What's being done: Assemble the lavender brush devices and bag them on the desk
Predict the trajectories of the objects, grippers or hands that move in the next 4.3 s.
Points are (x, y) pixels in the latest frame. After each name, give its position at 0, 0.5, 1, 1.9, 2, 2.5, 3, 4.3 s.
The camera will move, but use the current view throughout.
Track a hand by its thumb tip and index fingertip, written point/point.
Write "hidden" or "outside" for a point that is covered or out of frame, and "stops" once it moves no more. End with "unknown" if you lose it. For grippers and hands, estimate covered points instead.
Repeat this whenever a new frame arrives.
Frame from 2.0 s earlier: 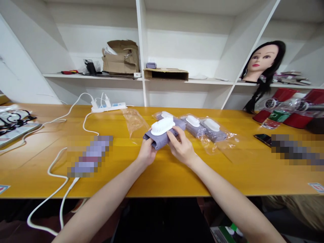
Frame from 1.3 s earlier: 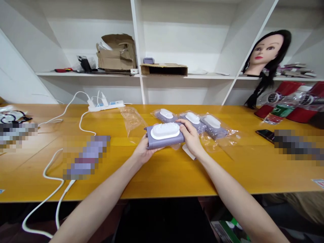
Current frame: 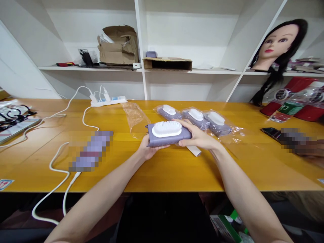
white oval brush pad: (167, 128) (170, 130) (170, 131) (172, 133) (172, 134) (173, 135) (170, 132) (173, 131)
left hand: (156, 129)/(163, 127) (161, 133)/(166, 127) (161, 135)/(166, 129) (163, 138)/(167, 122) (164, 139)/(168, 123) (165, 140)/(170, 125) (162, 132)/(166, 123) (166, 134)/(163, 122)
right hand: (178, 142)/(171, 120) (176, 147)/(172, 123) (176, 148)/(172, 123) (178, 151)/(172, 123) (177, 152)/(171, 123) (177, 153)/(172, 125) (176, 151)/(171, 122) (177, 148)/(173, 121)

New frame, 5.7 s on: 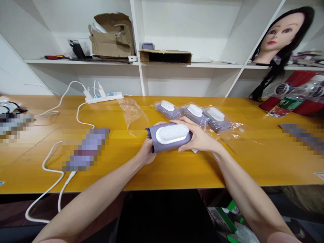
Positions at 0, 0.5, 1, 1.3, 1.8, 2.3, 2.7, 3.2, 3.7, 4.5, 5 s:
lavender brush body: (170, 140) (169, 140) (172, 131) (177, 130) (173, 127) (166, 130) (167, 130) (170, 130) stops
white oval brush pad: (172, 133) (171, 132) (181, 123) (189, 120) (183, 119) (162, 127) (168, 129) (171, 127) stops
left hand: (164, 139)/(168, 122) (164, 137)/(168, 122) (159, 141)/(162, 113) (177, 156)/(165, 114) (158, 132)/(163, 116) (146, 119)/(154, 117) (150, 121)/(157, 118) (161, 127)/(160, 122) (160, 126)/(160, 122) (153, 123)/(159, 122) (156, 123)/(160, 123)
right hand: (176, 152)/(169, 122) (176, 152)/(168, 123) (183, 146)/(174, 117) (190, 147)/(171, 122) (182, 141)/(176, 114) (172, 141)/(171, 114) (168, 139)/(170, 118) (172, 136)/(173, 116) (173, 136)/(172, 116) (173, 136)/(171, 121) (173, 135)/(171, 122)

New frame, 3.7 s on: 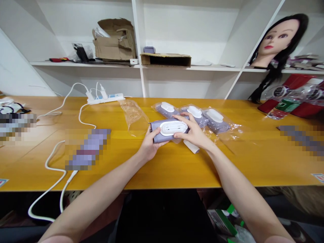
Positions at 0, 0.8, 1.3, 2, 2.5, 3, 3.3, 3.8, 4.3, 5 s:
lavender brush body: (169, 132) (168, 132) (169, 133) (163, 127) (159, 135) (158, 136) (159, 136) (151, 130) (144, 134) (140, 137)
white oval brush pad: (173, 128) (171, 128) (171, 128) (172, 123) (167, 133) (167, 132) (169, 134) (177, 131) (161, 145) (163, 147)
left hand: (160, 127)/(160, 123) (153, 123)/(158, 123) (156, 124)/(160, 123) (157, 122)/(161, 117) (158, 122)/(161, 121) (157, 123)/(159, 121) (160, 126)/(160, 121) (147, 117)/(154, 120) (142, 121)/(143, 121) (144, 122)/(141, 115)
right hand: (172, 137)/(172, 117) (172, 136)/(170, 122) (172, 136)/(171, 123) (168, 131)/(174, 126) (164, 134)/(166, 126) (162, 135)/(167, 120) (164, 133)/(165, 122) (171, 127)/(173, 129) (158, 146)/(164, 138) (170, 139)/(168, 128)

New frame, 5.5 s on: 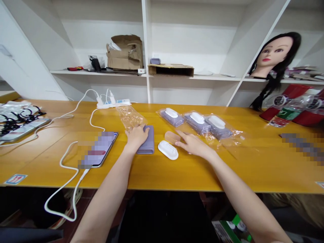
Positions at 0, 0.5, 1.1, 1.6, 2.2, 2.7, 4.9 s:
white oval brush pad: (168, 150) (168, 150) (168, 150) (168, 150) (168, 150) (161, 143) (163, 144)
small white lint roller: (195, 147) (192, 145) (172, 137) (158, 132) stops
clear plastic cap: (171, 138) (171, 138) (171, 138) (169, 136) (171, 136) hidden (166, 134)
left hand: (148, 128)/(146, 125) (149, 127)/(146, 124) (148, 126)/(145, 124) (147, 125)/(144, 122) (146, 123)/(142, 120) (141, 122)/(136, 120) (152, 123)/(154, 123)
right hand: (175, 143)/(175, 130) (195, 148)/(186, 142) (155, 134)/(156, 132) (169, 134)/(170, 133) (165, 142)/(168, 132) (156, 143)/(160, 134) unknown

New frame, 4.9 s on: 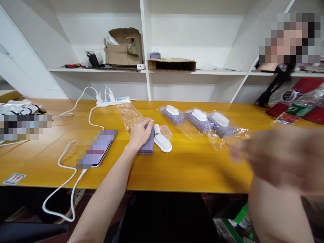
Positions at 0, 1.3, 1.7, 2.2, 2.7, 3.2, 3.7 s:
lavender brush device with white pad: (173, 114) (173, 114) (173, 114) (177, 117) (178, 117) (179, 110) (157, 121)
clear plastic bag: (172, 115) (172, 115) (172, 115) (175, 120) (174, 119) (176, 114) (180, 123)
empty clear plastic bag: (130, 115) (130, 115) (130, 115) (143, 110) stops
left hand: (152, 121)/(153, 120) (161, 132)/(159, 124) (149, 123)/(144, 119) (148, 119)/(146, 120) (152, 118)/(152, 115) (139, 107)/(145, 107) (143, 116)/(148, 116)

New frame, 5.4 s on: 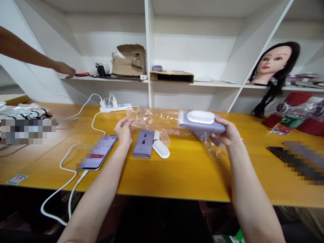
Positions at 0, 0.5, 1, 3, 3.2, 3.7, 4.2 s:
lavender brush device with white pad: (201, 122) (214, 116) (192, 124) (190, 121) (192, 121) (190, 123) (186, 127)
clear plastic bag: (157, 122) (170, 122) (167, 121) stops
clear plastic cap: (181, 119) (194, 109) (172, 122) (162, 134) (180, 148) (183, 153) (180, 151)
left hand: (132, 120)/(131, 117) (150, 112)/(152, 109) (159, 112)/(161, 110) (162, 132)/(163, 129) (181, 153)/(184, 146) (178, 153)/(181, 150) (163, 137)/(164, 137)
right hand: (214, 119)/(212, 118) (229, 117)/(226, 116) (204, 121)/(202, 121) (203, 116)/(200, 122) (204, 116)/(201, 121) (202, 117)/(200, 123) (197, 120)/(195, 125)

